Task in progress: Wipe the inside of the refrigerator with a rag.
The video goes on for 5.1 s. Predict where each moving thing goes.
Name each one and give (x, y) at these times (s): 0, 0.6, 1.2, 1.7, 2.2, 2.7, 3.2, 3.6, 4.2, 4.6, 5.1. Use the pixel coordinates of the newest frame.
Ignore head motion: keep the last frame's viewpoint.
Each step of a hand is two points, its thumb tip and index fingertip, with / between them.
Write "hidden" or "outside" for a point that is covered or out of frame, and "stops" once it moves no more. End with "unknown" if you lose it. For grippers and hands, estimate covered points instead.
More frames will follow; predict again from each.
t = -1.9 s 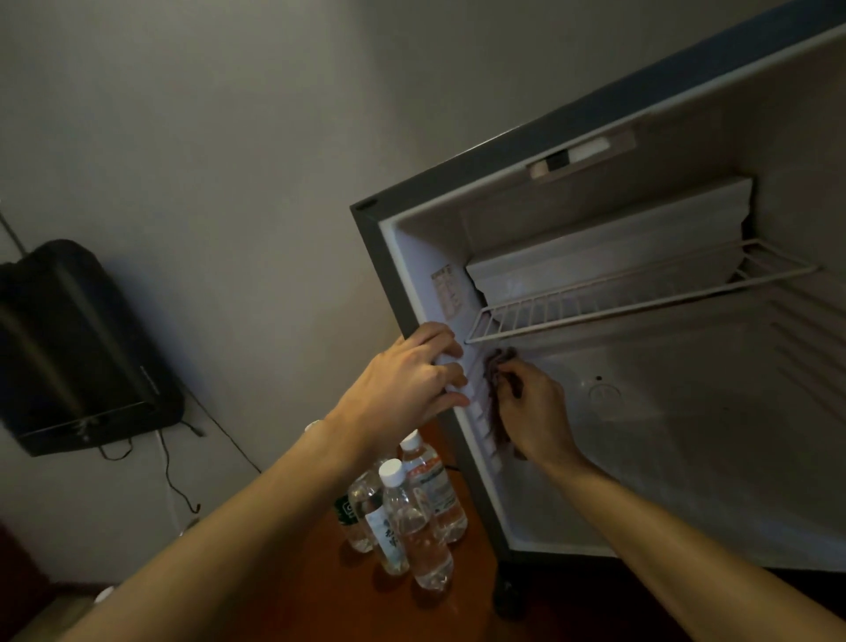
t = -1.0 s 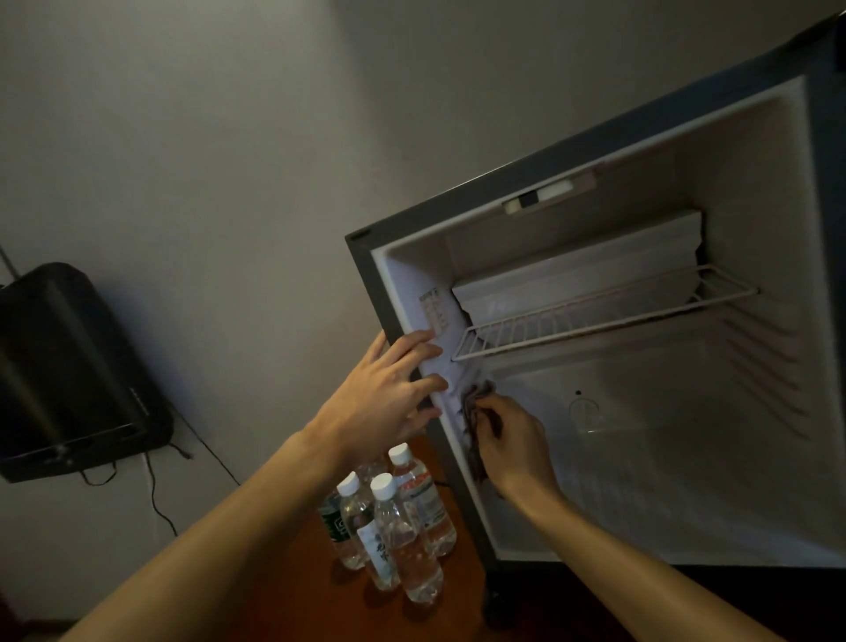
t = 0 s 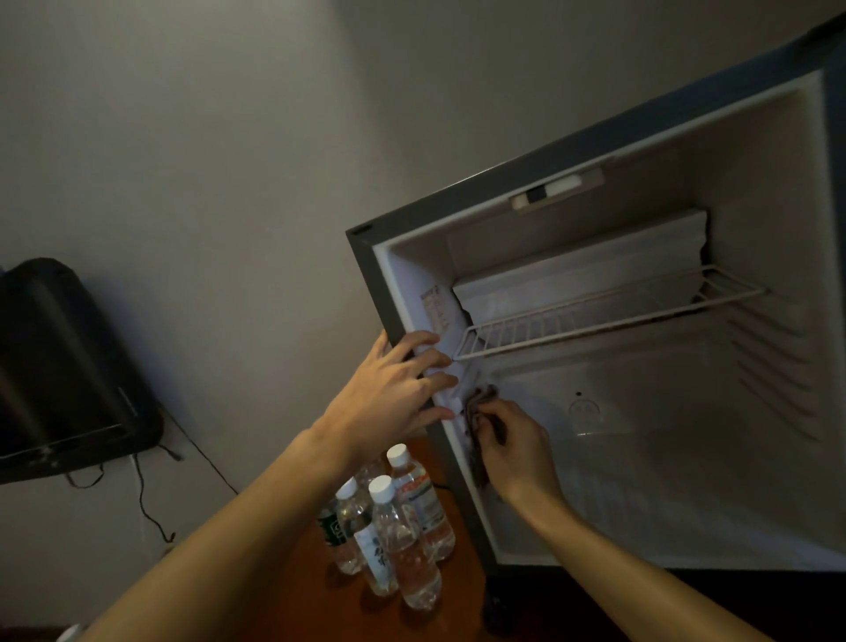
gray-brown rag: (476, 421) (486, 421) (489, 415) (480, 433) (488, 414) (469, 411) (483, 390) (465, 398) (483, 390) (467, 400) (472, 394)
left hand: (449, 411)/(447, 378) (451, 411)/(451, 377) (452, 414)/(448, 371) (452, 419)/(450, 375) (453, 417)/(450, 373) (453, 417)/(451, 370) (451, 416)/(451, 370) (456, 409)/(461, 362) (451, 411)/(452, 367) stops
right hand: (485, 419)/(471, 419) (493, 416)/(482, 412) (496, 412)/(486, 406) (488, 439)/(475, 442) (497, 412)/(485, 406) (482, 422)/(468, 413) (488, 377)/(474, 361) (471, 412)/(455, 397) (489, 377)/(478, 360) (474, 401)/(458, 393) (480, 390)/(467, 380)

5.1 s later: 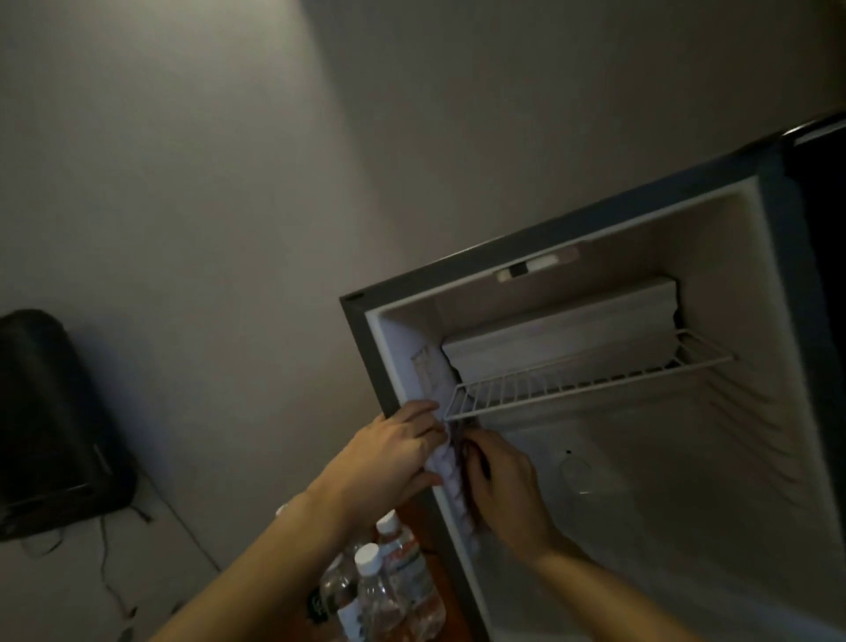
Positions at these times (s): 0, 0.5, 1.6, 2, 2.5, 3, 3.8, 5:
gray-brown rag: (461, 457) (463, 457) (469, 504) (475, 492) (467, 523) (477, 488) (470, 520) (479, 518)
right hand: (469, 452)/(457, 441) (473, 449)/(459, 439) (478, 511)/(469, 511) (483, 491)/(475, 481) (477, 518)/(466, 515) (485, 489)/(478, 488) (479, 513)/(471, 519) (485, 517)/(480, 520)

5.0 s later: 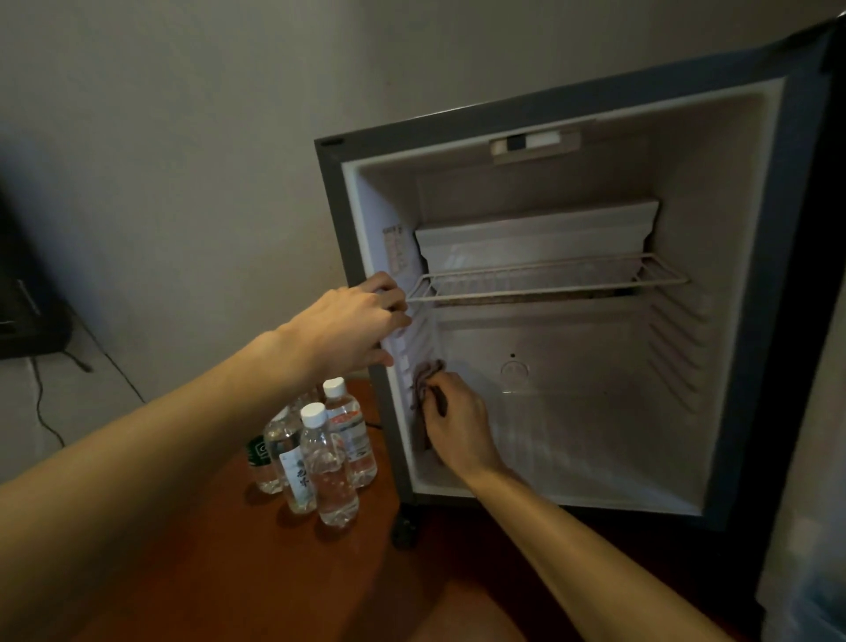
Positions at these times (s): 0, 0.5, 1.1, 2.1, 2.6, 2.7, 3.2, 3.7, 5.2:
gray-brown rag: (423, 393) (436, 370) (429, 386) (425, 392) (433, 376) (429, 386) (424, 411) (437, 389) (430, 409)
right hand: (428, 392)/(423, 395) (441, 366)/(434, 361) (435, 380)/(429, 379) (429, 389)/(421, 389) (437, 371)/(430, 365) (433, 382)/(424, 380) (429, 405)/(420, 406) (440, 384)/(432, 375) (432, 407)/(424, 406)

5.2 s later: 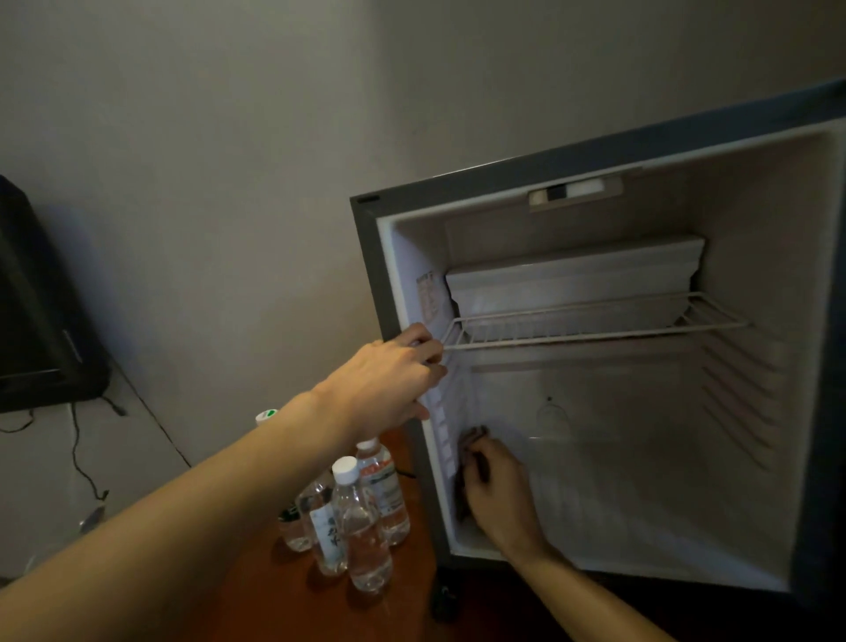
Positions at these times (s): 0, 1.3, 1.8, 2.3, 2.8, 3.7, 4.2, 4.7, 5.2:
gray-brown rag: (467, 462) (548, 507) (569, 471) (575, 472) (593, 494) (597, 524) (578, 466) (593, 507) (585, 462)
left hand: (432, 410)/(439, 364) (480, 465)/(492, 418) (528, 526)/(521, 506) stops
right hand: (469, 460)/(461, 459) (541, 504)/(534, 501) (544, 483)/(533, 477) (540, 486)/(535, 475) (555, 513)/(547, 492) (584, 537)/(577, 522) (567, 473)/(563, 467) (594, 516)/(579, 505) (587, 468)/(580, 462)

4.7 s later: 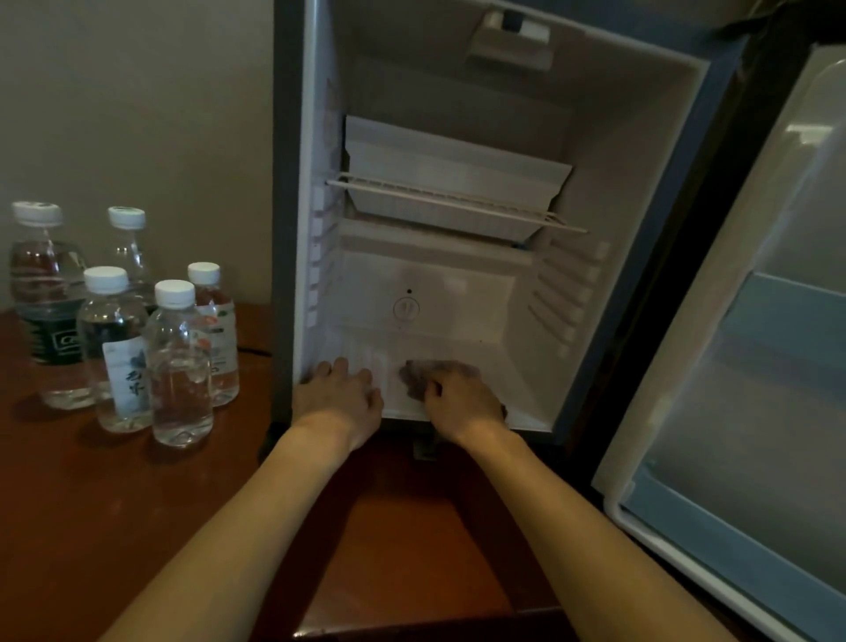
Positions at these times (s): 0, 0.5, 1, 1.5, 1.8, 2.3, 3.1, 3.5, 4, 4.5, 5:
gray-brown rag: (434, 377) (430, 347) (444, 386) (430, 345) (444, 388) (445, 359) (454, 392) (455, 372) (508, 338) (531, 374) (498, 333)
left hand: (378, 385)/(364, 380) (376, 387)/(365, 379) (376, 386)/(365, 380) (376, 386)/(365, 378) (376, 387)/(365, 382) (375, 386)/(365, 379) (379, 388)/(364, 385) (445, 401)/(428, 391) (439, 397)/(428, 385) stops
right hand: (434, 381)/(420, 378) (432, 350)/(424, 349) (446, 391)/(437, 390) (416, 339)/(422, 344) (452, 394)/(442, 390) (451, 361)/(442, 369) (452, 393)/(446, 379) (464, 371)/(451, 372) (500, 369)/(493, 342) (546, 431)/(516, 389) (494, 358)/(491, 344)

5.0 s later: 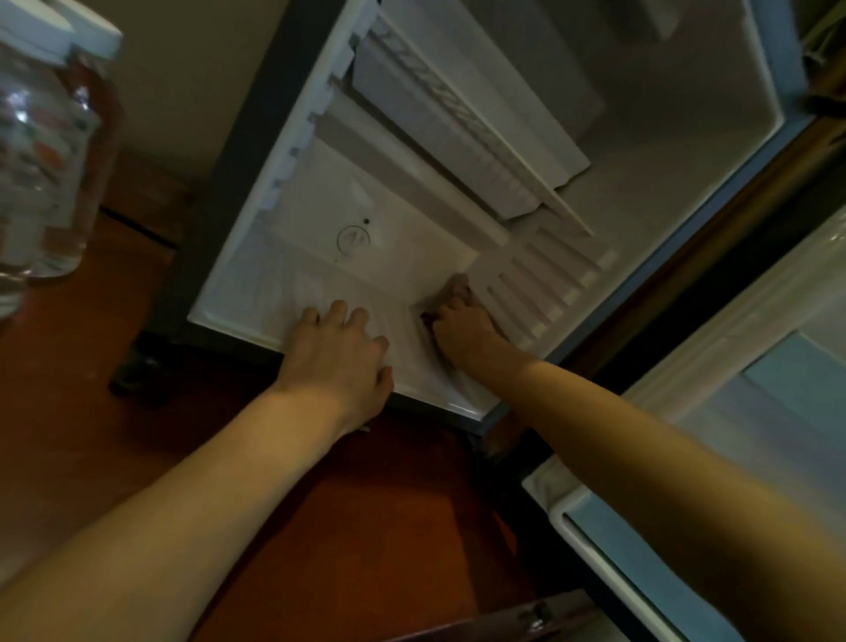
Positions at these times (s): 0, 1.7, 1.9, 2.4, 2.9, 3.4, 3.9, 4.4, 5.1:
gray-brown rag: (448, 304) (478, 293) (465, 282) (486, 339) (457, 291) (493, 328) (463, 279) (498, 316) (472, 287)
left hand: (394, 357)/(375, 340) (394, 361)/(379, 345) (393, 356)/(376, 341) (393, 360)/(387, 342) (388, 356)/(375, 346) (383, 364)/(373, 355) (389, 353)/(375, 344) (383, 361)/(375, 351) (385, 358)/(368, 361)
right hand: (438, 330)/(434, 314) (491, 357)/(488, 337) (462, 320)/(481, 324) (484, 375)/(470, 346) (456, 337)/(459, 318) (483, 354)/(478, 338) (470, 338)/(469, 303) (490, 353)/(482, 320) (469, 343)/(457, 289)

